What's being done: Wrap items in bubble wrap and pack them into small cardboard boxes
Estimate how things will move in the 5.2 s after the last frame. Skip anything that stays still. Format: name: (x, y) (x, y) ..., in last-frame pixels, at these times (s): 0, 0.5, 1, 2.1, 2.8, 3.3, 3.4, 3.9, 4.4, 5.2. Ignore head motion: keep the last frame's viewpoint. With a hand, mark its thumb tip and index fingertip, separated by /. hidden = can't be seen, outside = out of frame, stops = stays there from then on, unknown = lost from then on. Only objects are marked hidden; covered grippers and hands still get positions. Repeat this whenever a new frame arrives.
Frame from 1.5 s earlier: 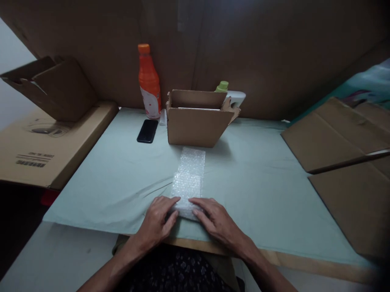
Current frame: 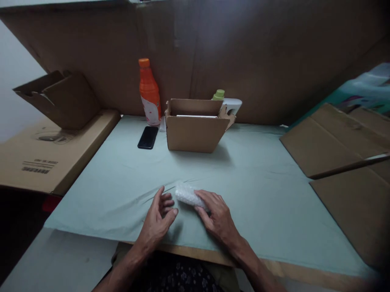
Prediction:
bubble wrap sheet: (190, 196) (193, 200) (245, 162) (165, 143) (164, 139) (166, 145) (179, 156) (173, 178) (239, 192) (244, 175)
small cardboard box with white carton: (196, 127) (196, 127) (200, 125) (185, 147) (188, 143) (192, 152) (211, 160) (192, 164) (226, 171) (212, 175)
left hand: (175, 206)/(165, 186) (186, 202)/(173, 177) (173, 128)/(177, 127) (162, 156)/(168, 153) (156, 159)/(144, 138) (179, 166)/(167, 150) (184, 180)/(175, 162) (185, 215)/(168, 187) (210, 229)/(205, 195) (184, 188)/(177, 171)
right hand: (196, 206)/(191, 194) (205, 206)/(198, 195) (250, 168)/(249, 159) (170, 141)/(157, 140) (208, 117)/(195, 111) (216, 174)/(218, 161) (229, 184)/(229, 175) (214, 164)/(213, 151) (249, 208)/(249, 195) (227, 201)/(238, 184)

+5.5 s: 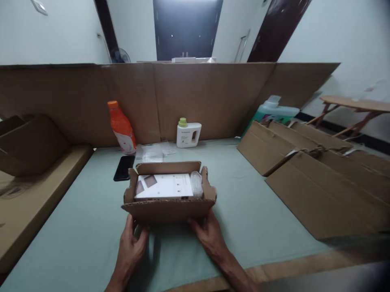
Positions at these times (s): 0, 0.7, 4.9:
bubble wrap sheet: (196, 184) (263, 162) hidden
small cardboard box with white carton: (169, 195) (239, 159) (249, 150)
small cardboard box with snack bag: (32, 146) hidden (166, 199)
right hand: (188, 216)/(193, 195) (247, 192)/(257, 179) (185, 167)/(183, 164)

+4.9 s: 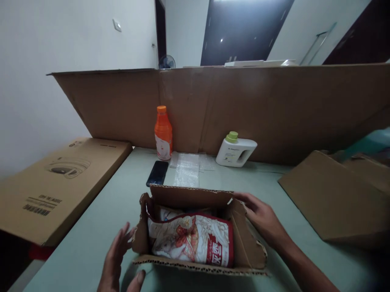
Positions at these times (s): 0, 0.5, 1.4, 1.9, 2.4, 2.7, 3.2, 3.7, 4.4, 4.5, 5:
small cardboard box with snack bag: (198, 233) (200, 250) (196, 197) (203, 183) stops
bubble wrap sheet: (186, 172) (197, 178) (264, 207) (264, 207) (259, 205) (269, 249) outside outside outside outside outside
right hand: (234, 203)/(228, 195) (207, 166)/(209, 160) (219, 228)/(219, 208) (218, 208)/(220, 194) (245, 225)/(242, 211) (273, 277)/(258, 264) outside outside outside outside outside/(219, 262)

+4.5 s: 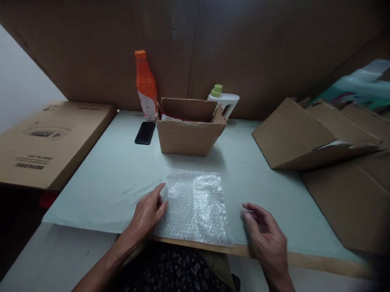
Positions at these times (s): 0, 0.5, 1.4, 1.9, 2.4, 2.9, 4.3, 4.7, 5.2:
bubble wrap sheet: (194, 207) (189, 206) (189, 211) (195, 201) (200, 200) (197, 201) (171, 183) (171, 182) (171, 180)
left hand: (162, 200)/(163, 184) (179, 200)/(182, 182) (164, 247)/(177, 220) (166, 199)/(166, 203) (169, 196)/(169, 198) (171, 188)/(171, 181) (161, 204)/(161, 189) (163, 195)/(166, 181) (163, 194)/(165, 181)
right hand: (247, 212)/(247, 205) (201, 201)/(198, 186) (221, 235)/(209, 231) (222, 211)/(222, 196) (225, 209)/(225, 194) (223, 202)/(226, 199) (181, 212)/(174, 202) (182, 202)/(182, 187) (186, 197)/(185, 185)

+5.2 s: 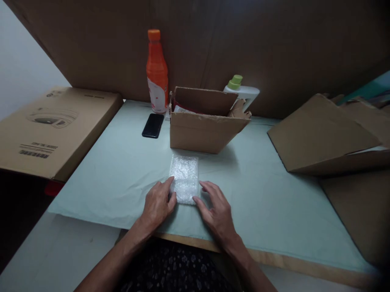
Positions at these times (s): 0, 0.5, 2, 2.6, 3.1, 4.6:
small cardboard box with snack bag: (205, 122) (205, 122) (205, 122) (214, 120) (210, 127) (207, 124)
bubble wrap sheet: (184, 179) (187, 189) (188, 208) (236, 174) (281, 142) hidden
left hand: (171, 192)/(173, 178) (177, 209)/(184, 195) (190, 213)/(183, 188) (195, 129)/(202, 111) (191, 138)/(194, 139) (182, 138)/(168, 121)
right hand: (198, 198)/(197, 185) (195, 206)/(186, 199) (193, 217)/(188, 203) unknown

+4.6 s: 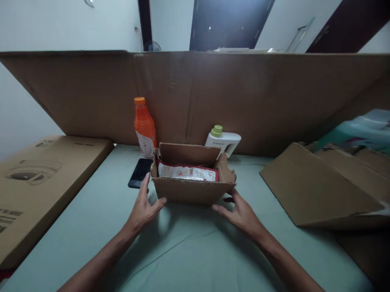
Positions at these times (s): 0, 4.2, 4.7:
small cardboard box with snack bag: (191, 176) outside outside
left hand: (165, 195)/(151, 173) (183, 235)/(192, 217) (194, 242)/(197, 221)

